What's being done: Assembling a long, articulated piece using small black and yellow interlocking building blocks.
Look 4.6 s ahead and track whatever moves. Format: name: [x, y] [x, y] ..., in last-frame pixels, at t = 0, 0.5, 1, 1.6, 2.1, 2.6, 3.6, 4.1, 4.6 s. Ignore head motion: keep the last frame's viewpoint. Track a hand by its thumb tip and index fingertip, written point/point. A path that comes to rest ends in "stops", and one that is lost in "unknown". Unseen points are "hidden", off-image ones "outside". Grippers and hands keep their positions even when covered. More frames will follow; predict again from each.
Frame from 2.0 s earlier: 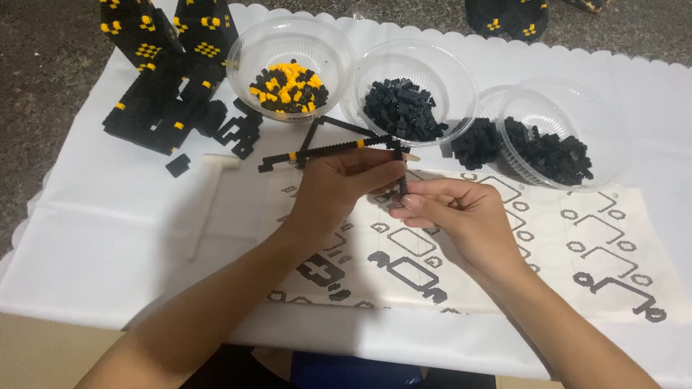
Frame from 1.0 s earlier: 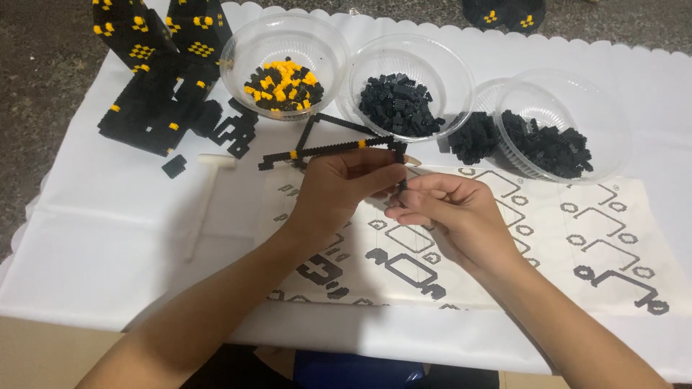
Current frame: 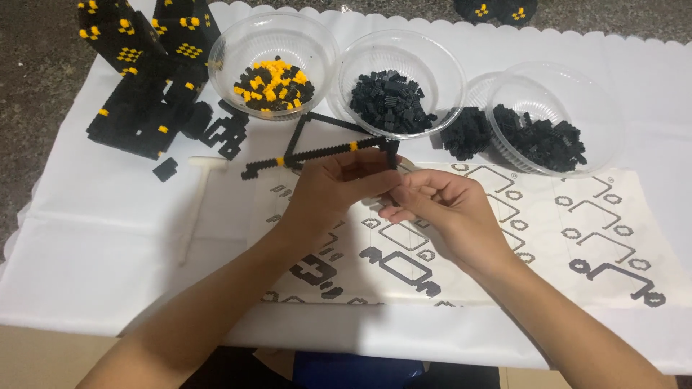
L-shaped black and yellow block strip: [353, 146] [403, 181] [404, 239] [402, 250] [396, 241] [399, 240] stops
small white plastic hammer: [196, 203] [196, 203] [196, 203] [196, 203] [288, 230] [333, 234] [340, 239] [337, 234] [334, 233]
left hand: [399, 181]/[397, 164] [399, 220]/[408, 221] [353, 268]/[375, 257] [208, 235]/[168, 196] [257, 282]/[277, 243] [297, 299]/[325, 237] [305, 295]/[332, 245] [298, 290]/[328, 243] [294, 285]/[324, 241]
right hand: [393, 193]/[385, 195] [427, 183]/[420, 158] [419, 206]/[423, 173] [377, 279]/[372, 246] [382, 263]/[374, 233] [387, 252]/[387, 244] stops

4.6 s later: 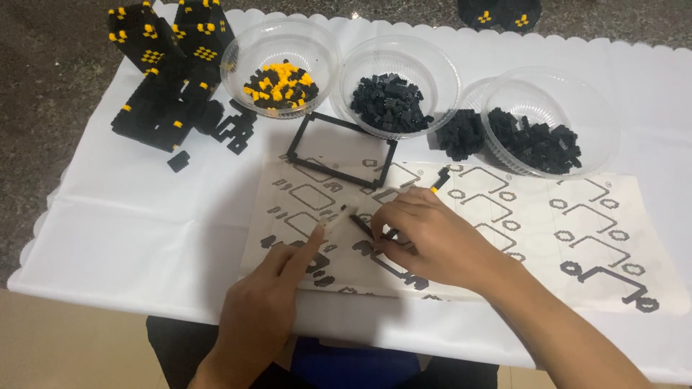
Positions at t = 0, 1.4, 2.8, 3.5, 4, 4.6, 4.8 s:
L-shaped black and yellow block strip: [390, 232] [403, 222] [425, 209] [380, 218] [429, 217] [367, 128] [370, 126]
small white plastic hammer: [327, 224] [359, 246] [425, 197] [221, 184] [203, 209] stops
left hand: [288, 270]/[316, 230] [308, 303]/[346, 257] [378, 246]/[417, 199] [237, 220]/[239, 187] [421, 257]/[413, 235] [392, 135]/[401, 110] [392, 136]/[401, 113]
right hand: [376, 242]/[378, 238] [423, 208]/[415, 199] [451, 199]/[436, 179] [442, 200]/[432, 204] [461, 163]/[475, 130] [411, 187]/[402, 172] [415, 189]/[404, 178]

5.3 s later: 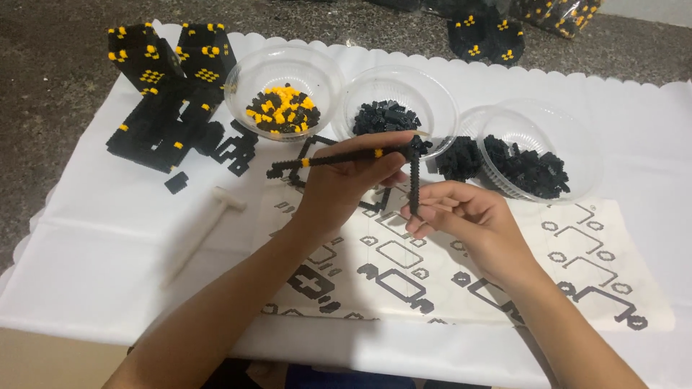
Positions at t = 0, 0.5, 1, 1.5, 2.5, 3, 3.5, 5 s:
L-shaped black and yellow block strip: [376, 152] [379, 155] [393, 170] [406, 153] [369, 123] [394, 143] [418, 143] [430, 116]
left hand: [400, 161]/[406, 139] [401, 166]/[407, 141] [416, 181]/[421, 154] [398, 161]/[408, 143] [358, 126]/[371, 117] [384, 154]/[393, 134] [393, 171]/[397, 152] [364, 119]/[365, 136]
right hand: [431, 214]/[415, 200] [431, 208]/[412, 206] [429, 201]/[410, 203] [442, 189]/[425, 186] [433, 205]/[414, 201] [426, 213]/[421, 207] [426, 209]/[424, 211] [453, 180]/[446, 173]

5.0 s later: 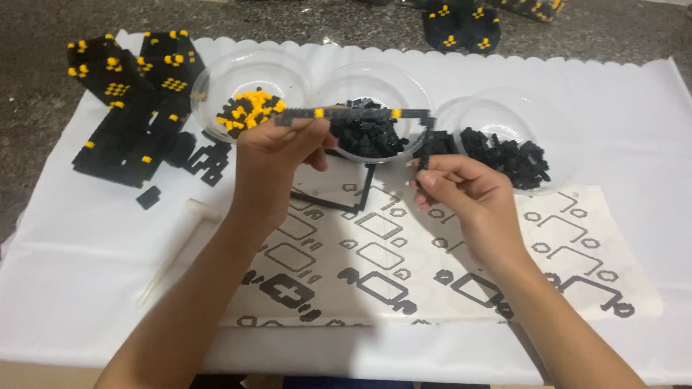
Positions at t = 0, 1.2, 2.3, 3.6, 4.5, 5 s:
L-shaped black and yellow block strip: [394, 113] [472, 58] [465, 64] [457, 67] stops
left hand: [325, 122]/[329, 139] [220, 66]/[264, 74] [362, 94]/[371, 113] [359, 134]/[389, 139] [371, 110]/[369, 119] [372, 139]/[391, 153]
right hand: [424, 178]/[417, 171] [489, 135]/[486, 138] [485, 136]/[481, 130] [476, 138]/[475, 135] stops

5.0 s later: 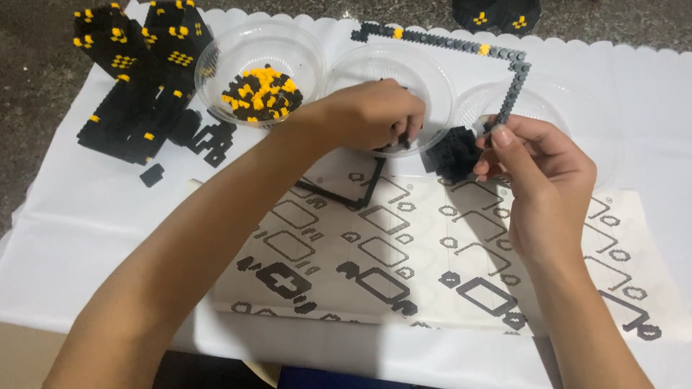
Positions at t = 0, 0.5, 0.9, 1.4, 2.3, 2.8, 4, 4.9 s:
L-shaped black and yellow block strip: [482, 49] [482, 53] [458, 69] [461, 72] [523, 86] [557, 80] [472, 90] [455, 87]
tiny black building block: hidden [385, 105] [363, 111] [332, 120] [341, 118] [343, 118] [377, 149] [396, 178]
left hand: [384, 124]/[403, 141] [389, 112]/[393, 114] [364, 139]/[383, 128] [334, 133]/[349, 106] [331, 125]/[339, 109] [330, 129]/[338, 114] [369, 158]/[372, 142] [389, 180]/[395, 165]
right hand: [497, 131]/[496, 131] [484, 137]/[485, 137] [450, 155]/[452, 150] [444, 164]/[448, 152] [482, 141]/[483, 129] [515, 129]/[518, 114] [444, 167]/[453, 158] [431, 183]/[437, 176]

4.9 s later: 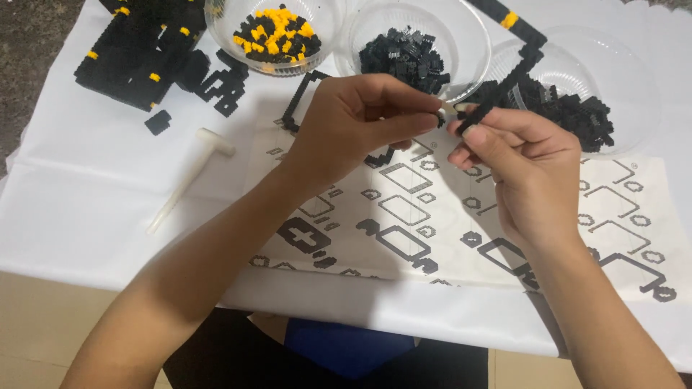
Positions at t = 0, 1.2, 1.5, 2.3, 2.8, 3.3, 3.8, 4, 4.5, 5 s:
L-shaped black and yellow block strip: [510, 21] [498, 23] [509, 27] [524, 35] [532, 32] [533, 26] [530, 23] [531, 22] [484, 28] [455, 40]
black rectangular block frame: [346, 119] [346, 119] [346, 119] [346, 119] [346, 119] [346, 119] [357, 103] stops
left hand: [431, 123]/[438, 107] [399, 116]/[415, 100] [430, 127]/[434, 96] [406, 93]/[405, 66] [371, 67]/[378, 43] [367, 61]/[375, 42] [356, 129]/[367, 129] [355, 105]/[366, 96] [354, 48]/[363, 31] [368, 67]/[376, 40]
right hand: [469, 133]/[477, 124] [471, 133]/[474, 130] [466, 139]/[472, 140] [472, 137]/[480, 117] [481, 135]/[487, 128] [476, 133]/[483, 128] [476, 131]/[495, 132] [477, 131]/[495, 134] [465, 136]/[468, 127] [458, 141]/[457, 124]

